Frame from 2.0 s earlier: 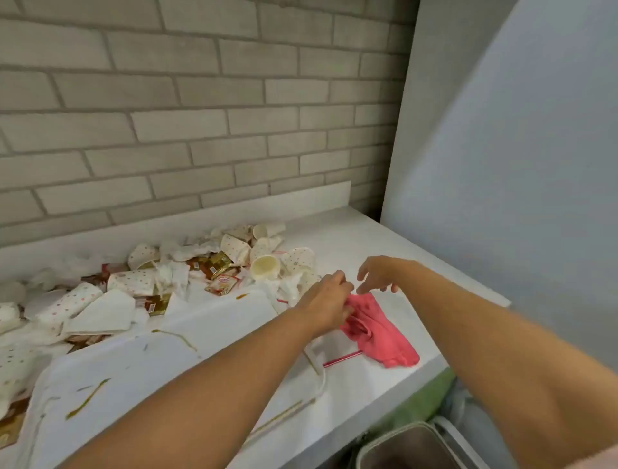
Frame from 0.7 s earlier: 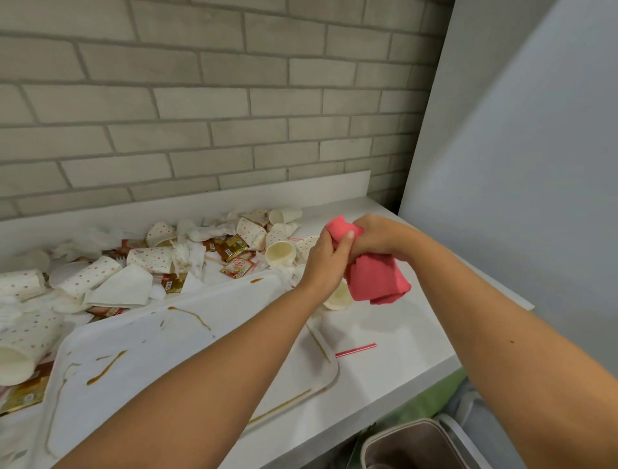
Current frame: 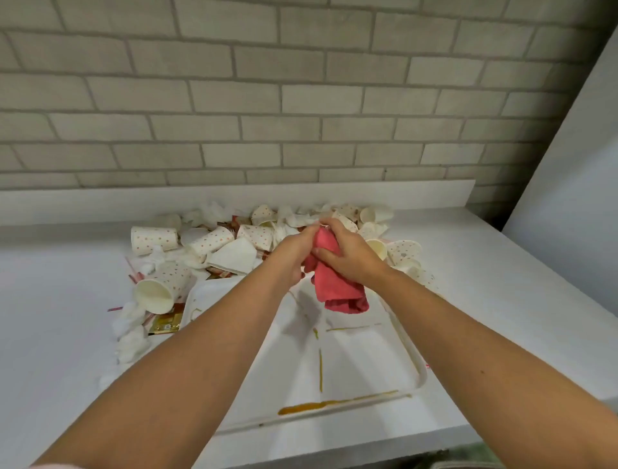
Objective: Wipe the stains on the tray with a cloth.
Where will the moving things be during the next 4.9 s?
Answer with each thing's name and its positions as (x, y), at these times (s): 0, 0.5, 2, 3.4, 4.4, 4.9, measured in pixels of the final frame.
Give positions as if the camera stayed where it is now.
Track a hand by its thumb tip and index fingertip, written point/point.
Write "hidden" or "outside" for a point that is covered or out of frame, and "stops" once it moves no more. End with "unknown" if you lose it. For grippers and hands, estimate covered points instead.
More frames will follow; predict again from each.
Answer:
pink cloth: (335, 276) (327, 305) (294, 300) (236, 303) (226, 304) (232, 317)
white plastic tray: (304, 343) (287, 343) (284, 342) (285, 334) stops
left hand: (319, 223)/(327, 242) (183, 298)/(187, 305) (182, 299)/(192, 314) (178, 301)/(185, 315) stops
right hand: (313, 245)/(317, 219) (303, 293)/(302, 275) (277, 274)/(281, 279) (229, 283)/(221, 290) (222, 286)/(210, 295) (219, 305)/(200, 305)

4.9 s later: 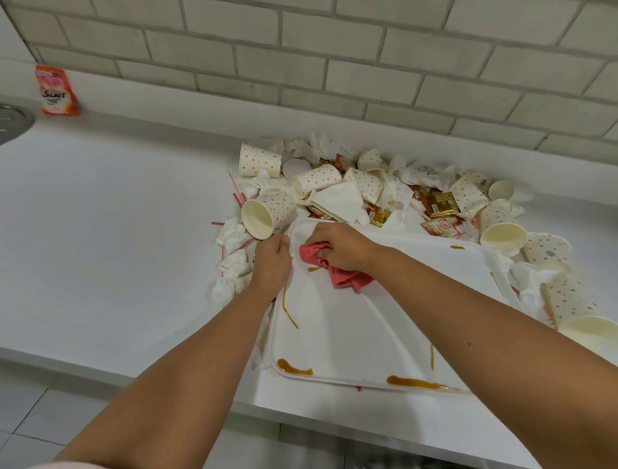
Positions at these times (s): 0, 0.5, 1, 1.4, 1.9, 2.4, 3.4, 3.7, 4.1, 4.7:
pink cloth: (333, 267) (331, 273) (324, 268) (338, 272) (337, 280) (336, 308) (381, 306) (393, 285) (378, 294) (385, 283)
left hand: (283, 236)/(289, 254) (283, 235)/(290, 251) (283, 236)/(290, 254) (284, 236)/(291, 247) (283, 235)/(291, 249) (284, 236)/(292, 248) (286, 237)/(294, 251) (289, 240)/(291, 227) (398, 245)/(401, 239) (406, 264)/(402, 245)
right hand: (323, 251)/(302, 244) (321, 256)/(302, 249) (314, 249)/(301, 249) (328, 260)/(305, 254) (329, 267)/(306, 261) (329, 298)/(303, 293) (372, 276)/(364, 274) (398, 248)/(408, 242) (409, 249)/(401, 255) (529, 309)/(503, 293)

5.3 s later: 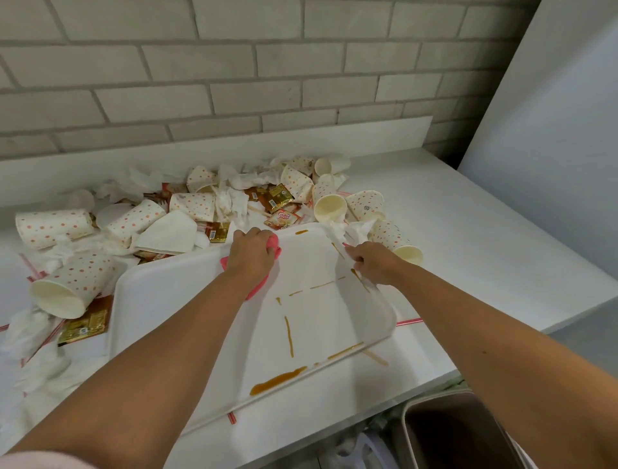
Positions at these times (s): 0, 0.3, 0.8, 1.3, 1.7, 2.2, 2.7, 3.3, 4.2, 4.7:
pink cloth: (257, 267) (273, 253) (304, 244) (288, 242) (310, 253) (313, 249) (311, 252) (313, 258) (314, 263) (311, 268)
left hand: (270, 239)/(271, 231) (288, 240)/(295, 227) (314, 239)/(323, 227) (299, 238)/(297, 225) (313, 250)/(328, 236) (316, 249)/(336, 244) (314, 254)/(330, 259) (316, 260)/(336, 265) (311, 263)/(328, 270) (305, 274)/(323, 280)
right hand: (355, 261)/(343, 250) (357, 264)/(351, 261) (357, 264)/(347, 254) (356, 263)/(343, 247) (356, 262)/(342, 245) (358, 262)/(342, 248) (357, 263)/(345, 248) (365, 265)/(348, 256) (381, 288)/(370, 281) (386, 294)/(378, 296)

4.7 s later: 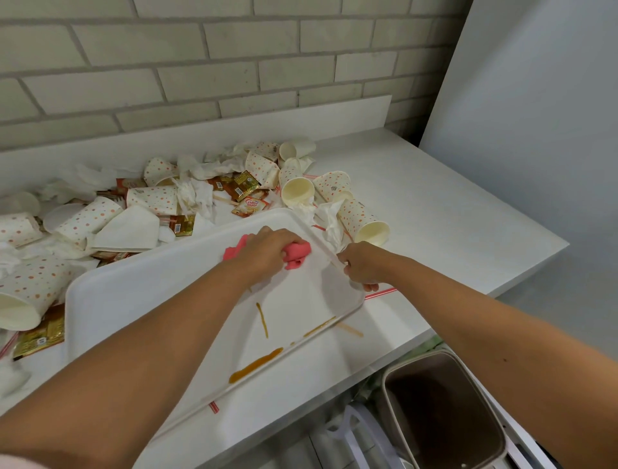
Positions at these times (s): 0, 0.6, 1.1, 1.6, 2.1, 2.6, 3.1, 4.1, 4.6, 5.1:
pink cloth: (282, 251) (295, 262) (283, 257) (289, 274) (274, 291) (271, 302) (252, 281) (262, 287) (314, 293) (318, 316)
white plastic tray: (220, 306) (222, 306) (222, 306) (223, 305) (223, 305) (224, 306) (221, 296) (220, 290) (218, 294) (216, 294)
left hand: (276, 258)/(295, 263) (293, 261)/(319, 258) (279, 258)/(305, 257) (290, 275)/(317, 272) (270, 298)/(298, 288) (267, 308)/(297, 298) (245, 280)/(269, 257) (77, 311)/(81, 314) (77, 305)/(81, 313) (75, 301)/(82, 313)
right hand: (357, 270)/(350, 273) (354, 265)/(348, 272) (356, 267)/(354, 273) (359, 270)/(346, 275) (355, 272)/(348, 272) (352, 274)/(349, 272) (346, 274)/(344, 267) (241, 285)/(239, 258) (319, 280)/(290, 307) (318, 302)/(300, 335)

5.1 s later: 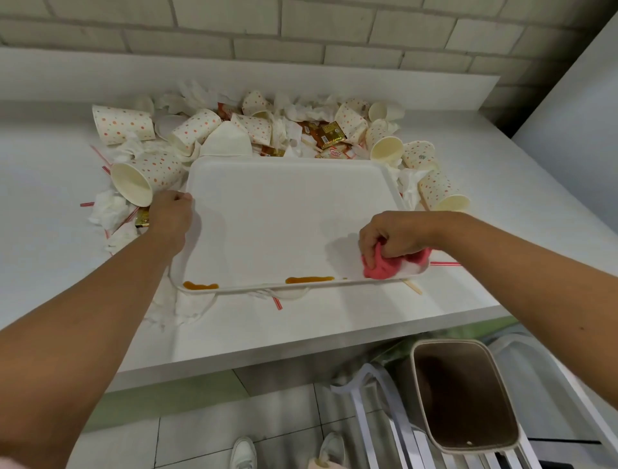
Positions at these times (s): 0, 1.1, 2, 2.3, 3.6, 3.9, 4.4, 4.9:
pink cloth: (391, 261) (343, 270) (324, 267) (307, 269) (270, 226) (324, 196) (335, 202) (257, 212)
white plastic tray: (295, 222) (297, 221) (299, 220) (300, 220) (304, 195) (306, 178) (317, 158) (332, 128)
left hand: (185, 194)/(192, 204) (187, 194)/(195, 201) (188, 197)/(192, 204) (188, 197)/(192, 204) (193, 150)/(204, 157) (183, 130)/(191, 138) (185, 121)/(203, 137) (207, 109)/(245, 128)
right hand: (392, 250)/(373, 271) (337, 256)/(313, 268) (307, 274)/(291, 262) (294, 270)/(277, 268) (259, 212)/(235, 200) (325, 173)/(322, 161) (344, 229)/(314, 175) (261, 242)/(254, 219)

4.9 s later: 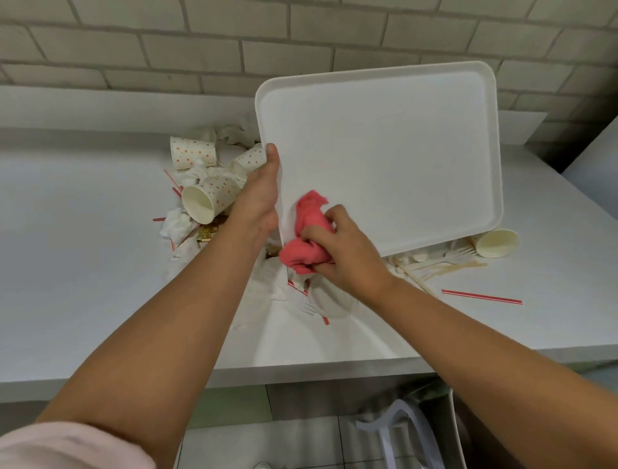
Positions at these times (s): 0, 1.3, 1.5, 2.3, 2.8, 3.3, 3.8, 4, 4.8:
pink cloth: (307, 235) (467, 206) (477, 207) (446, 147) (394, 91) (274, 95) (282, 165) (280, 196) (490, 227)
white plastic tray: (381, 162) (372, 180) (368, 186) (348, 143) (347, 135) (367, 130) (355, 129) (345, 106) (360, 147)
left hand: (272, 144)/(302, 160) (280, 153)/(295, 168) (276, 151)/(292, 164) (243, 122)/(271, 133) (228, 94)/(257, 106) (241, 69)/(273, 89) (221, 78)/(258, 97) (211, 82)/(240, 96) (247, 90)/(269, 104)
right hand: (309, 263)/(304, 241) (454, 217)/(488, 194) (462, 217)/(489, 199) (435, 136)/(455, 118) (375, 73)/(393, 41) (260, 100)/(250, 37) (258, 162)/(239, 133) (285, 215)/(263, 204) (475, 212)/(479, 195)

